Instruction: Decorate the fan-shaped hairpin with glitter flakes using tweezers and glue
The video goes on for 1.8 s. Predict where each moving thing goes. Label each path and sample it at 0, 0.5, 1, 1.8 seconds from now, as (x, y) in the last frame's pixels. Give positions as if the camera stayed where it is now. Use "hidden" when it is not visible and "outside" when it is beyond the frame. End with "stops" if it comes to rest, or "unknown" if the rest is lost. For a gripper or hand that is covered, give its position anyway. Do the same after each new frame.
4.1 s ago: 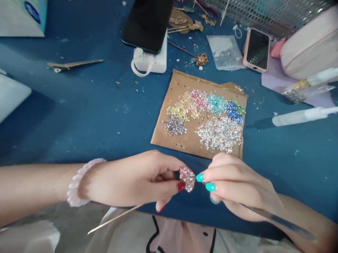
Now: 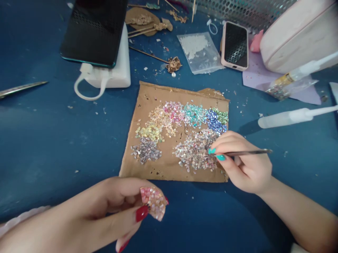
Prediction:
fan-shaped glitter hairpin: hidden hidden (154, 192) (153, 184)

